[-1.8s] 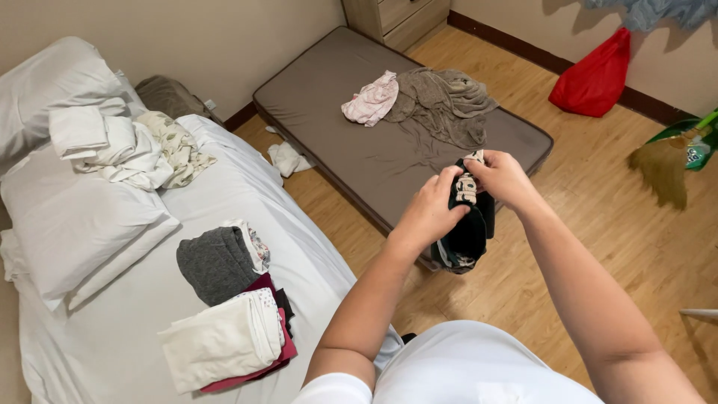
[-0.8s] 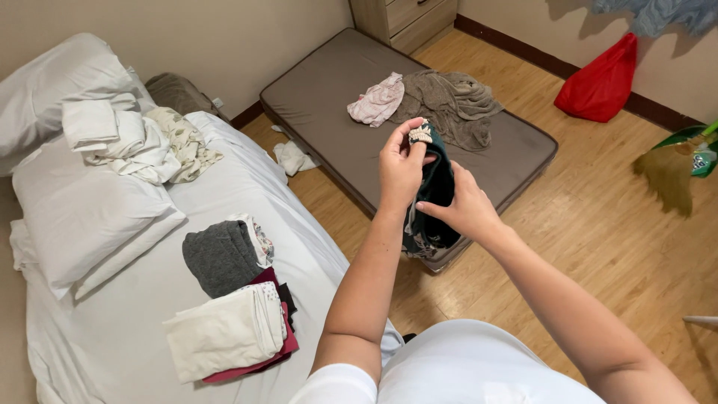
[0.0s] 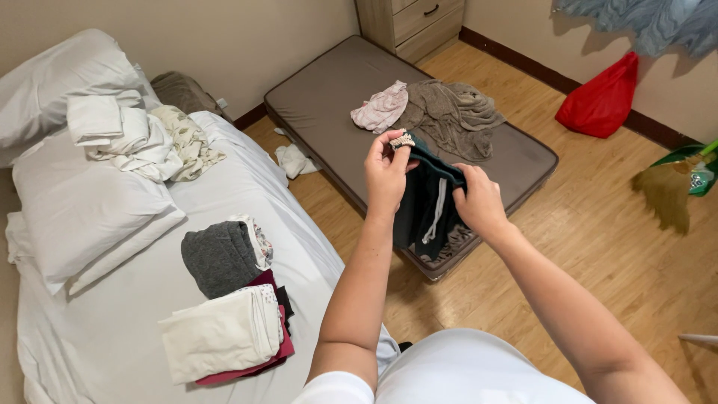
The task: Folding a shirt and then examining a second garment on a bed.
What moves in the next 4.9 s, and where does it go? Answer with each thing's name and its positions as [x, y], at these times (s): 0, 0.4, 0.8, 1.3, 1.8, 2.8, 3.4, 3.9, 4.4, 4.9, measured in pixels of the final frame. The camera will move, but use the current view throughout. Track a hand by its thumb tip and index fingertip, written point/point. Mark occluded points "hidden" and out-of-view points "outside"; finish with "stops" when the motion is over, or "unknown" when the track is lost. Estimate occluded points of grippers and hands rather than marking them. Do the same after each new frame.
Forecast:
dark green shorts with tiger-print side panel: [429, 200] [428, 207] [441, 223] [450, 236] [448, 230] [392, 224] [380, 232] [384, 223] [393, 262] [332, 274]
left hand: [409, 146]/[403, 134] [399, 141]/[389, 130] [438, 163]/[431, 151] [449, 200]/[442, 166] [445, 195]/[438, 182] [373, 195]/[378, 177] [371, 203]/[352, 205] [350, 207]/[329, 183] [351, 229]/[320, 203] [290, 265]/[263, 237]
right hand: [458, 189]/[452, 165] [457, 185]/[443, 168] [456, 181]/[447, 166] [455, 185]/[447, 171] [445, 194]/[446, 178] [416, 197]/[413, 182] [399, 196]/[398, 152] [416, 204]/[403, 187] [414, 215]/[417, 207] [372, 232]/[359, 212]

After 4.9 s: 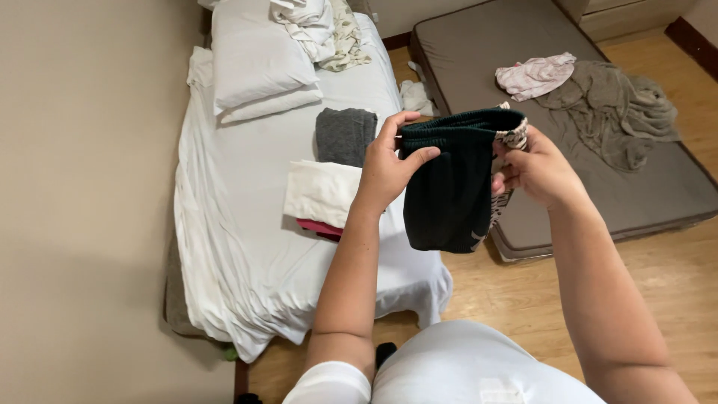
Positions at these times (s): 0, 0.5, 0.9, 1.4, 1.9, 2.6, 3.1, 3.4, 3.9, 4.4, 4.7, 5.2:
dark green shorts with tiger-print side panel: [457, 182] [394, 202] [387, 195] [394, 193] [363, 198] [318, 170] [338, 174] [329, 160] [316, 158] [325, 162] [338, 155] [331, 155]
left hand: [435, 151]/[420, 117] [360, 195]/[362, 186] [361, 191]/[363, 191] [363, 176]/[368, 191] [332, 153]/[331, 164] [291, 145]/[290, 146] [324, 185]/[329, 196] [293, 147]/[301, 143] [270, 134]/[279, 130] [285, 131]/[297, 134] [301, 136]/[310, 139] [289, 136]/[294, 131]
right hand: [507, 164]/[505, 140] [439, 174]/[445, 156] [418, 154]/[421, 152] [429, 154]/[436, 151] [395, 189]/[409, 161] [342, 140]/[353, 122] [353, 129]/[365, 124] [358, 127]/[381, 99] [374, 139]/[390, 122] [364, 152]/[379, 143] [385, 146]/[396, 142] [377, 153]/[389, 128]

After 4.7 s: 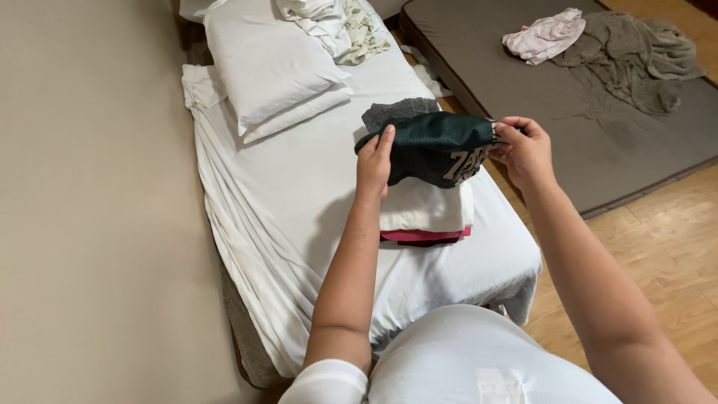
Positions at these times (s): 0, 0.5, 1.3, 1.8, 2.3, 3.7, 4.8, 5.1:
dark green shorts with tiger-print side panel: [435, 146] [441, 146] [432, 191] [427, 182] [422, 181] [410, 185] [400, 204] [400, 204]
left hand: [389, 133]/[390, 135] [385, 134]/[384, 129] [384, 168]/[383, 156] [391, 161]/[383, 158] [383, 143]/[369, 150] [424, 187]/[420, 185] [498, 187]/[497, 175] [586, 203]/[585, 186]
right hand: [496, 126]/[505, 119] [501, 134]/[513, 103] [500, 144]/[505, 152] [477, 149]/[490, 138] [470, 133]/[484, 117] [435, 188]/[442, 182] [510, 204]/[505, 199] [586, 220]/[579, 213]

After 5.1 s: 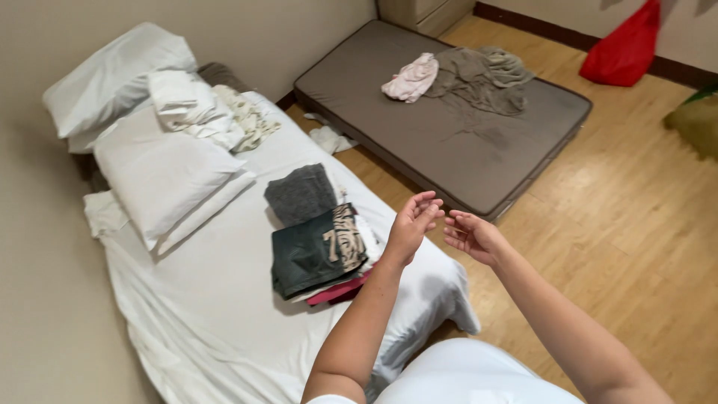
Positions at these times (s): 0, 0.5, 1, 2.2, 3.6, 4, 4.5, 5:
left hand: [435, 206]/[432, 193] [493, 176]/[491, 166] [502, 119]/[498, 115] [574, 40]/[572, 41] outside outside outside outside
right hand: [457, 216]/[451, 212] [528, 206]/[521, 200] [547, 153]/[539, 149] [612, 62]/[613, 58] outside outside outside outside

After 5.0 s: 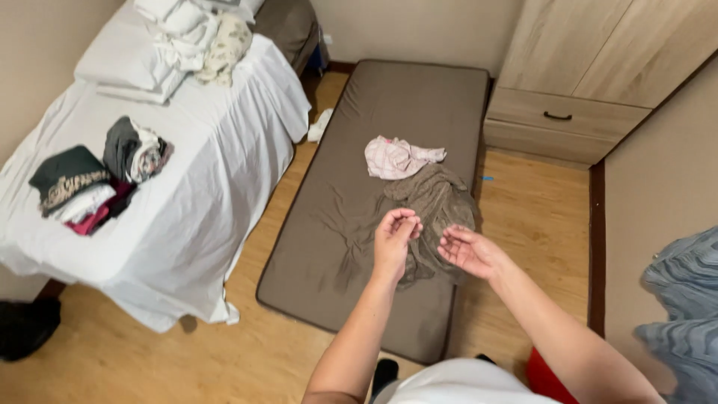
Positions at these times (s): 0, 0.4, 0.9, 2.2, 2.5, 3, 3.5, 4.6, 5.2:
left hand: [414, 219]/[412, 213] [431, 226]/[423, 224] [398, 224]/[395, 221] [311, 243]/[320, 230] [278, 233]/[289, 225] [205, 243]/[210, 234] [219, 229]/[220, 226] [184, 178]/[189, 175] [210, 173]/[218, 172]
right hand: [449, 230]/[452, 227] [451, 221]/[452, 217] [422, 219]/[422, 216] [370, 221]/[361, 220] [342, 217]/[337, 211] [272, 229]/[271, 224] [282, 215]/[280, 212] [244, 182]/[247, 177] [270, 184]/[273, 180]

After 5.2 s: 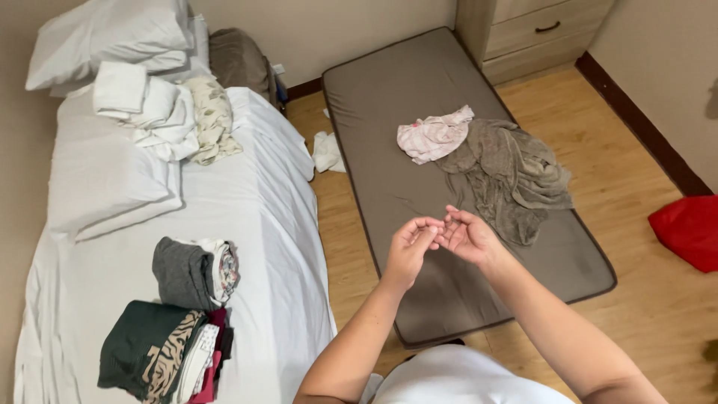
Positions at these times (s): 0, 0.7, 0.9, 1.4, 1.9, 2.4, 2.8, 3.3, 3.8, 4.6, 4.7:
left hand: [435, 228]/[438, 222] [411, 193]/[416, 190] [390, 181]/[396, 179] [386, 177]/[393, 176] [416, 185]/[422, 181] [426, 172]/[430, 168] [407, 133]/[412, 132] [374, 96]/[379, 95] [375, 89]/[381, 89] [392, 83]/[397, 83] [393, 85]/[397, 85]
right hand: [450, 213]/[448, 207] [441, 194]/[441, 188] [428, 193]/[429, 187] [431, 202]/[432, 195] [456, 200]/[452, 191] [460, 185]/[458, 176] [446, 153]/[443, 146] [410, 120]/[409, 113] [408, 113]/[409, 107] [419, 113]/[419, 108] [419, 114]/[418, 108]

